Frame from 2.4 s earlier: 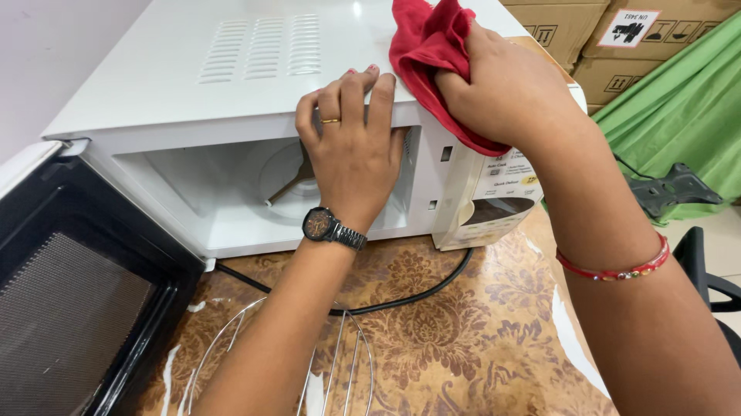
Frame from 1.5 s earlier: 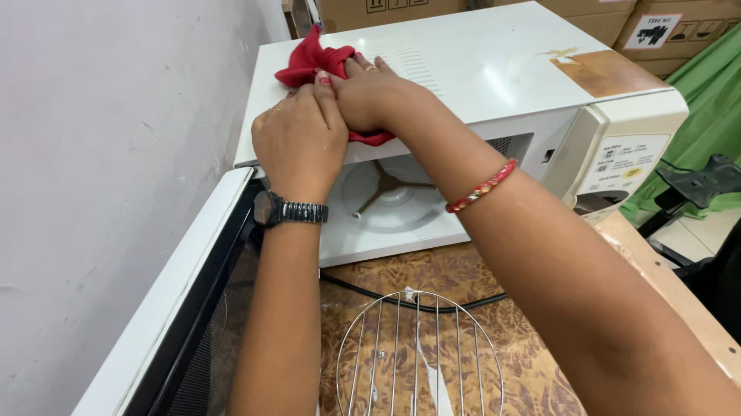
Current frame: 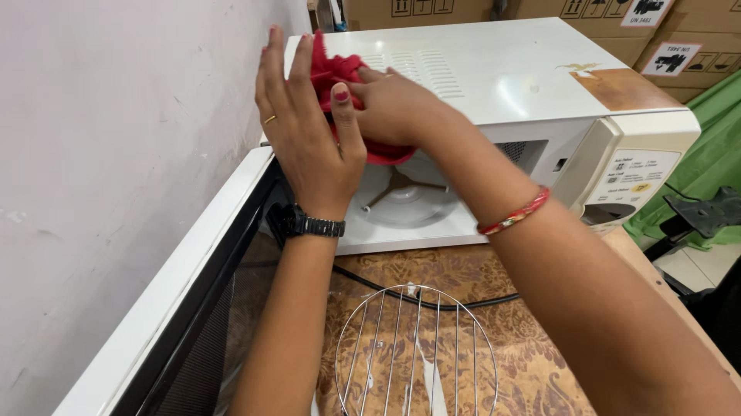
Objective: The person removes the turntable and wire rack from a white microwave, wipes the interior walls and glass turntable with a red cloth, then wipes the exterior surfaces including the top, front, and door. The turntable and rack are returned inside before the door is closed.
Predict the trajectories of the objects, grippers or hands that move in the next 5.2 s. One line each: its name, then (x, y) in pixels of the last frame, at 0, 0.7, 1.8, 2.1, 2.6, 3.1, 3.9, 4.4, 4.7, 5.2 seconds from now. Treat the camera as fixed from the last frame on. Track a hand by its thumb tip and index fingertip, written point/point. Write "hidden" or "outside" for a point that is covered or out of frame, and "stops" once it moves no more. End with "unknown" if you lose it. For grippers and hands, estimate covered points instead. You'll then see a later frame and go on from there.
red cloth: (342, 81) (485, 48) (473, 78) (333, 72) (440, 87) (529, 87) (548, 156) (505, 245) (471, 205) (422, 170)
left hand: (342, 88)/(308, 42) (353, 111)/(326, 64) (372, 102)/(331, 71) (368, 124)/(303, 68) (364, 114)/(326, 68) (365, 111)/(338, 76) (367, 114)/(346, 89) (368, 120)/(351, 102) (377, 136)/(366, 117) (389, 202)/(387, 179)
right hand: (346, 117)/(344, 103) (475, 76)/(492, 39) (458, 63)/(465, 62) (321, 104)/(339, 85) (454, 99)/(467, 103) (546, 119)/(557, 64) (507, 212)/(542, 160) (502, 275)/(508, 262) (491, 234)/(486, 203) (426, 155)/(436, 139)

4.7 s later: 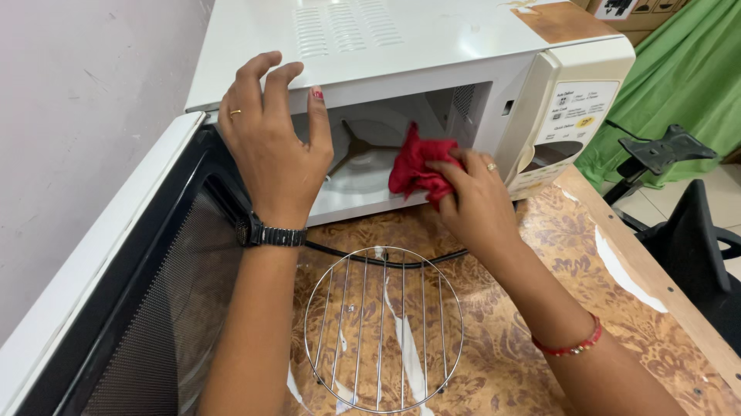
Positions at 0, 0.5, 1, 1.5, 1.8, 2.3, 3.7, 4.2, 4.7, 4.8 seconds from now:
red cloth: (423, 165) (380, 138) (339, 145) (290, 152) (330, 145) (387, 135) (359, 189) (407, 183) (332, 174) (327, 173)
left hand: (312, 95)/(297, 75) (345, 170)/(340, 146) (340, 180)/(337, 167) (340, 179)/(340, 176) (337, 180)/(336, 177) (336, 180)/(336, 160) (335, 169)/(335, 185) (332, 168)/(333, 193) (288, 133)/(320, 142) (285, 133)/(317, 141)
right hand: (444, 192)/(437, 162) (383, 121)/(392, 105) (285, 125)/(292, 106) (301, 169)/(303, 171) (279, 132)/(281, 123) (369, 112)/(372, 107) (344, 216)/(355, 218) (423, 198)/(413, 185) (314, 208)/(319, 203) (301, 213)/(307, 205)

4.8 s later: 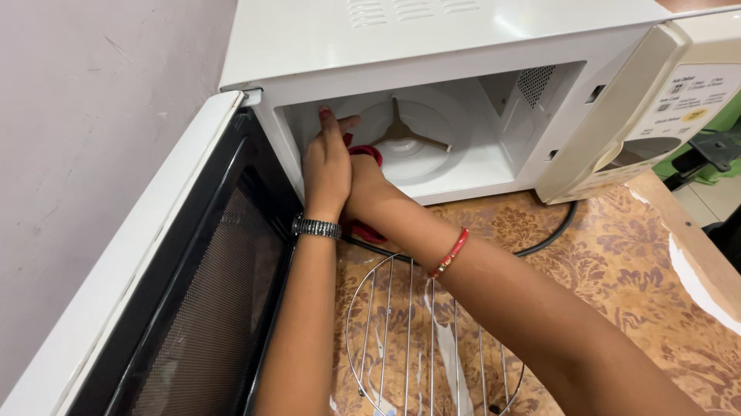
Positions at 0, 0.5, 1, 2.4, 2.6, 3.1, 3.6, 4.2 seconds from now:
red cloth: (364, 157) (386, 186) (389, 167) (416, 113) (407, 110) (419, 118) (424, 125) (454, 167)
left hand: (327, 110)/(358, 121) (355, 141)/(361, 144) (372, 154)/(364, 156) (386, 163)/(370, 152) (384, 163)/(368, 153) (379, 164)/(369, 153) (373, 167)/(366, 155) (373, 169)/(367, 154)
right hand: (334, 199)/(339, 191) (410, 212)/(384, 193) (391, 207)/(390, 184) (340, 106)/(348, 102) (328, 118)/(331, 105) (413, 86)/(418, 78) (428, 112)/(439, 106) (447, 159)/(456, 164)

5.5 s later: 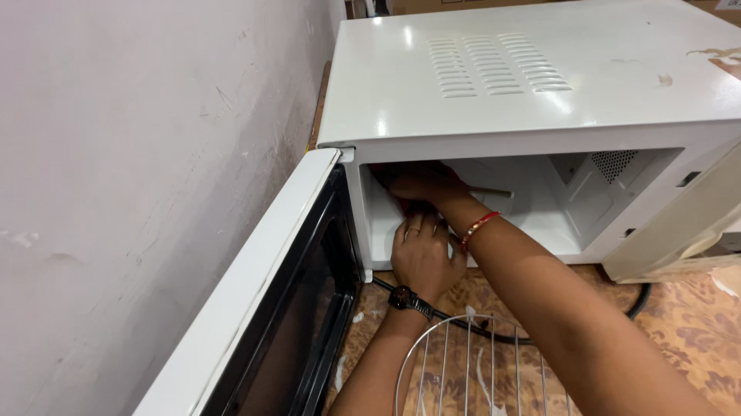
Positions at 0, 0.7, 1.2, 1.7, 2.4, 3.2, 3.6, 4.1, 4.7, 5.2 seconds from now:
red cloth: (417, 191) (477, 226) (525, 233) (682, 272) outside outside (513, 398) (489, 351) (530, 404) outside
round wire rack: (484, 381) (484, 381) (484, 381) (484, 381) (529, 385) (538, 389) (526, 385) (524, 390) (531, 390) (529, 392)
left hand: (454, 237)/(442, 222) (427, 235)/(426, 209) (433, 234)/(435, 230) (483, 271)/(466, 270) (519, 301)/(530, 301) (517, 280)/(546, 298) (492, 250)/(532, 297) (486, 245)/(530, 302) (520, 269)/(527, 310) (523, 285)/(526, 316)
right hand: (379, 183)/(382, 158) (472, 274)/(452, 268) (555, 259)/(532, 249) outside/(717, 272) outside/(487, 413) outside outside/(470, 413) (499, 386)/(458, 365) outside/(496, 413) outside

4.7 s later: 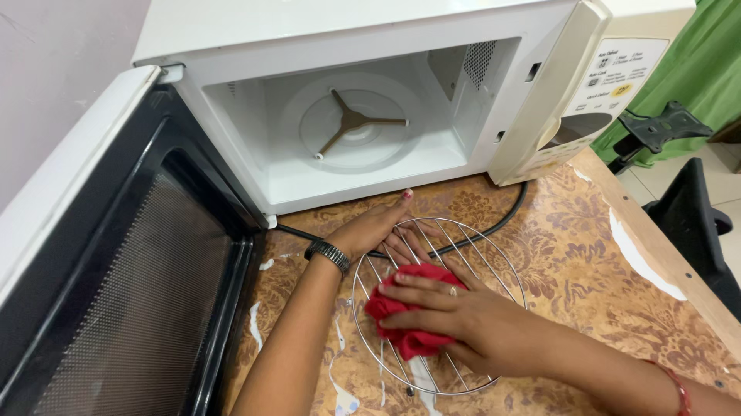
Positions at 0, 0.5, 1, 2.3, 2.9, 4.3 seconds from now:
red cloth: (417, 310) (450, 362) (415, 243) (551, 272) (538, 259) (535, 263)
round wire rack: (440, 306) (440, 305) (448, 303) (456, 311) (378, 131) (365, 117)
left hand: (408, 194)/(427, 234) (414, 209)/(426, 240) (408, 198)/(410, 239) (424, 220)/(419, 228) (296, 129)/(313, 151) (323, 141)/(287, 134)
right hand: (435, 344)/(386, 325) (482, 378)/(445, 365) (439, 265)/(417, 231) (553, 241)/(532, 244) (552, 224)/(537, 239) (539, 227)/(524, 244)

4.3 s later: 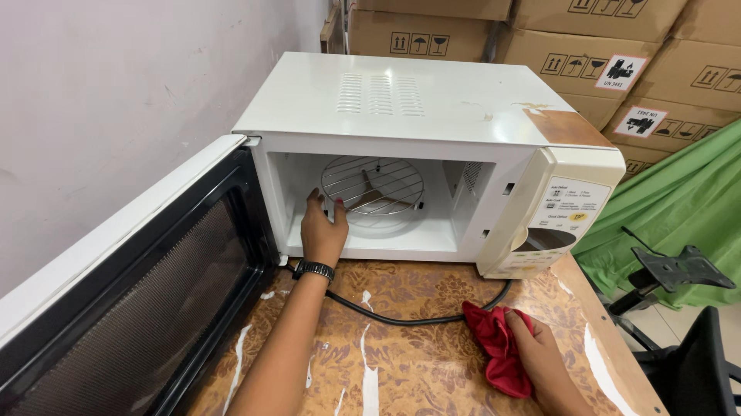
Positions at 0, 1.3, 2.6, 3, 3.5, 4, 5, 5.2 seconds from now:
red cloth: (500, 347) (545, 319) (551, 331) (554, 167) (276, 96) (479, 71) (308, 55) (269, 76)
microwave door: (150, 295) (344, 287) (373, 214) (377, 204) stops
left hand: (340, 198)/(315, 187) (471, 414)/(505, 378) (529, 198)/(544, 147) (286, 144)/(280, 124) (283, 145)/(277, 123) (280, 150)/(276, 127) (279, 135)/(274, 117) (235, 132)/(211, 103)
right hand: (508, 313)/(493, 326) (566, 295)/(550, 297) (568, 302)/(549, 306) (601, 155)/(570, 129) (252, 107)/(255, 97) (454, 65)/(460, 56) (282, 49)/(304, 40) (248, 72)/(253, 61)

